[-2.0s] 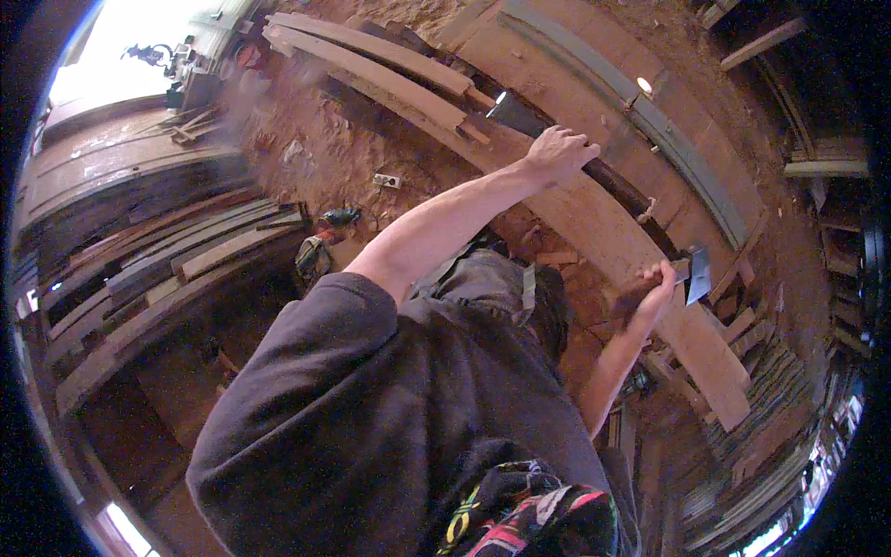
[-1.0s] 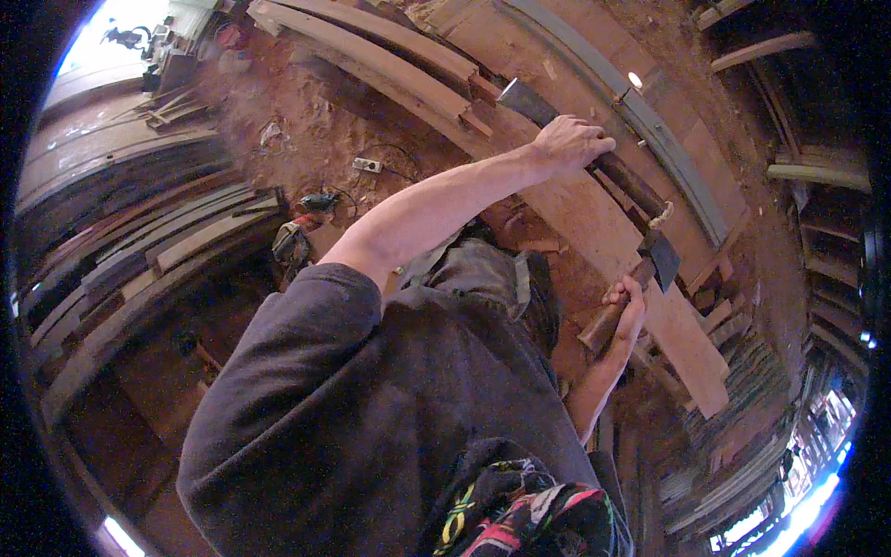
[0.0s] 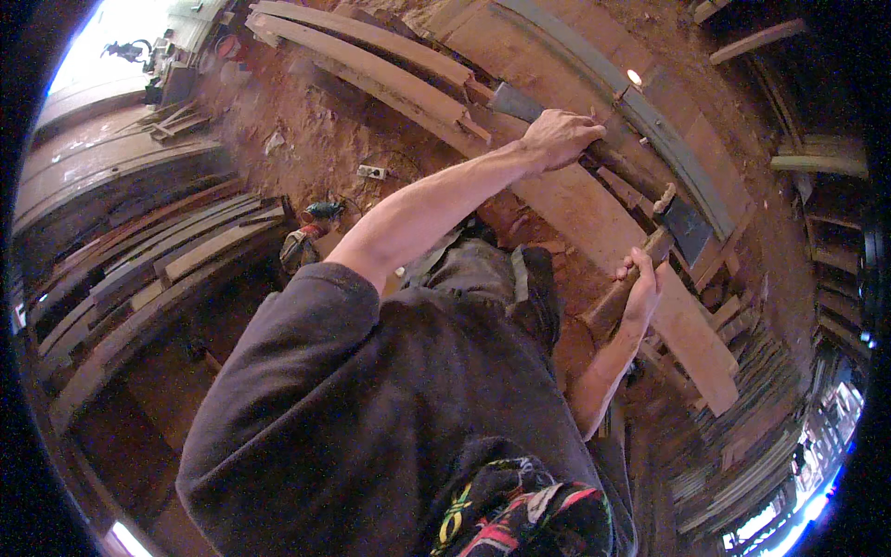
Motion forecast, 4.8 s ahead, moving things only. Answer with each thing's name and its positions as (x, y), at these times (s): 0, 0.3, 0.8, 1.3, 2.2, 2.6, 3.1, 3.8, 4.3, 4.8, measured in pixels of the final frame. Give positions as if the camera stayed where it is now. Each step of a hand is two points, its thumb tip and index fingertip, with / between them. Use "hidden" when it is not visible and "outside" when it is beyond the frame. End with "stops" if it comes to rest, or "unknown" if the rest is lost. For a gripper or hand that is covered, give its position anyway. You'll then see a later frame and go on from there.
large wooden-handled chisel: (585, 142) (587, 154) (571, 144) (571, 142) (563, 139) (561, 136) (558, 134) (580, 163) (583, 194) (389, 56)
short-handled axe: (656, 252) (667, 254) (647, 237) (657, 252) (641, 230) (632, 231) (638, 241) (624, 302) (616, 260) (619, 232)
left hand: (590, 146)/(602, 142) (586, 153)/(601, 144) (574, 145)/(589, 137) (577, 144)/(585, 138) (567, 141)/(578, 134) (567, 139)/(576, 133) (557, 139)/(571, 129) (575, 166)/(584, 163) (575, 196)/(592, 178) (401, 61)/(401, 33)
right hand: (644, 254)/(639, 263) (659, 242)/(653, 251) (638, 233)/(637, 240) (647, 242)/(642, 249) (627, 224)/(622, 235) (621, 226)/(618, 234) (621, 233)/(621, 236) (615, 297)/(612, 303) (602, 264)/(625, 258) (513, 97)/(529, 79)

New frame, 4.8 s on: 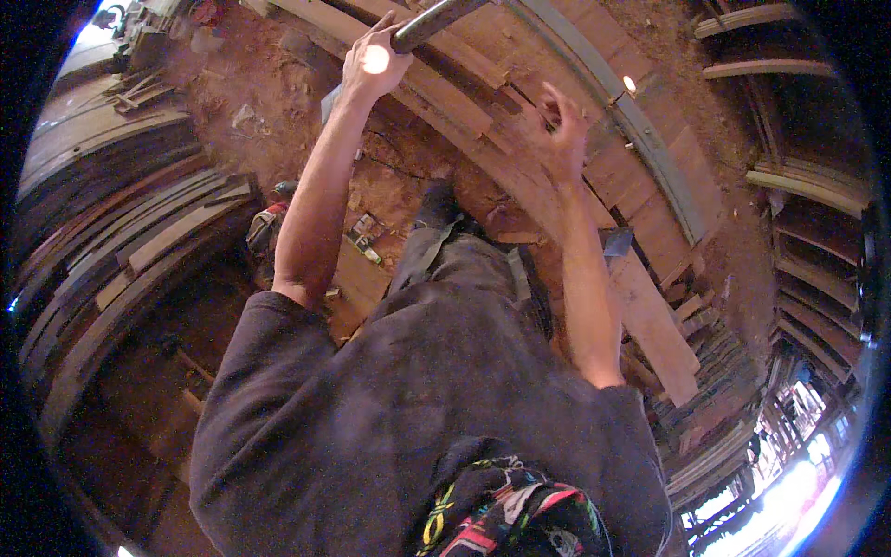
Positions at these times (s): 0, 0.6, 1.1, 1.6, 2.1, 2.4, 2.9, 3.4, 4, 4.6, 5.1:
large wooden-handled chisel: (394, 45) (395, 49) (397, 47) (555, 216) (583, 211) (577, 204) (573, 201) (564, 198) (566, 195) (548, 184) (468, 50)
short-handled axe: (615, 251) (615, 251) (615, 251) (600, 277) (611, 303) (653, 326) (628, 310) (633, 308) (638, 321) (625, 298) (610, 313)
left hand: (407, 51)/(412, 20) (403, 59)/(407, 26) (402, 55)/(405, 27) (548, 213)/(558, 194) (581, 218)/(590, 209) (576, 208)/(585, 200) (575, 202)/(579, 196) (568, 201)/(575, 193) (564, 195)/(575, 188) (551, 184)/(559, 178) (478, 79)/(472, 57)
right hand: (529, 109)/(546, 91) (553, 79)/(547, 89) (519, 90)/(517, 91) (591, 259)/(607, 261) (600, 297)/(595, 293) (642, 312)/(632, 316) (613, 300)/(612, 301) (615, 300)/(615, 298) (621, 302)/(618, 305) (604, 282)/(600, 287) (599, 300)/(595, 305)

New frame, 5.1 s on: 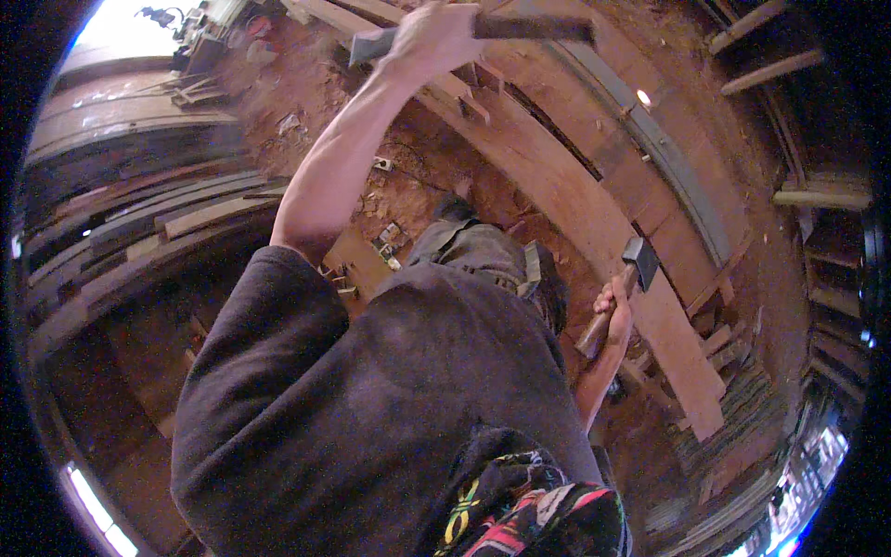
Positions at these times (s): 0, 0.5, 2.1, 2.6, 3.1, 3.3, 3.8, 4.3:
large wooden-handled chisel: (466, 26) (518, 239) hidden hidden hidden hidden hidden hidden
short-handled axe: (625, 283) (546, 212) (606, 218) (607, 223) (587, 174) stops
pair of wooden boards with tenons: (425, 72) (425, 72) (425, 72) (425, 72) (425, 72) (425, 72) (419, 39) (443, 36)
left hand: (476, 47)/(471, 33) (508, 242)/(523, 224) unknown
right hand: (617, 281)/(613, 288) (555, 265)/(551, 240) (598, 238)/(615, 219) (593, 236)/(619, 221) (477, 93)/(513, 59) (406, 62)/(416, 6) (418, 58)/(431, 10) (447, 50)/(454, 12)

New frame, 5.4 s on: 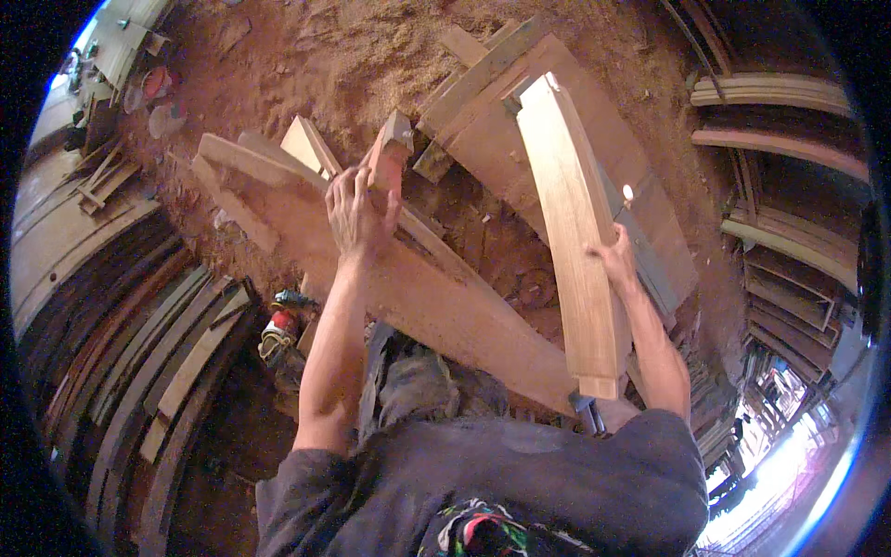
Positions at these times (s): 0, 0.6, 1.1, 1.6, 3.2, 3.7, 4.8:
pair of wooden boards with tenons: (578, 230) (554, 120) (548, 123) (542, 127) stops
pair of wide pale wooden boards: (310, 148) (310, 148) (310, 148) (310, 148) (321, 175) (318, 173) (126, 295)
left hand: (389, 190)/(367, 168) (386, 201)/(366, 176) (384, 198)/(363, 176) (386, 199)/(365, 178) (293, 193)/(306, 206) (296, 180)/(310, 176) (141, 311)/(135, 305)
right hand: (588, 246)/(611, 224) (551, 114)/(582, 120) (530, 135)/(560, 138) (531, 133)/(572, 137) (311, 167)/(343, 146) (316, 175)/(354, 152) (241, 210)/(259, 175)

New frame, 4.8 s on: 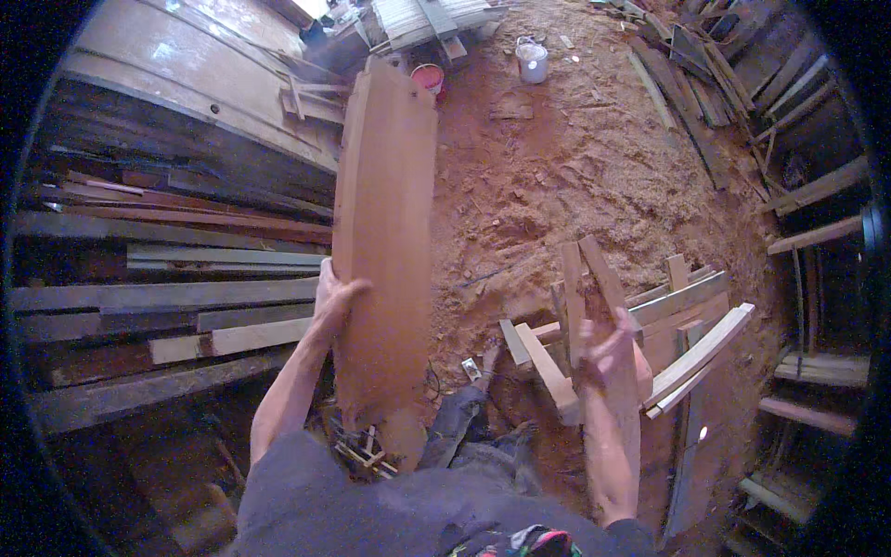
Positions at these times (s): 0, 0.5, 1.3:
pair of wide pale wooden boards: (384, 258) (520, 366) (604, 465)
left hand: (370, 283)/(350, 262) (421, 480)/(424, 434) (607, 506)/(648, 499)
right hand: (587, 321)/(611, 307) (583, 414)/(552, 381) (573, 541)/(577, 530)

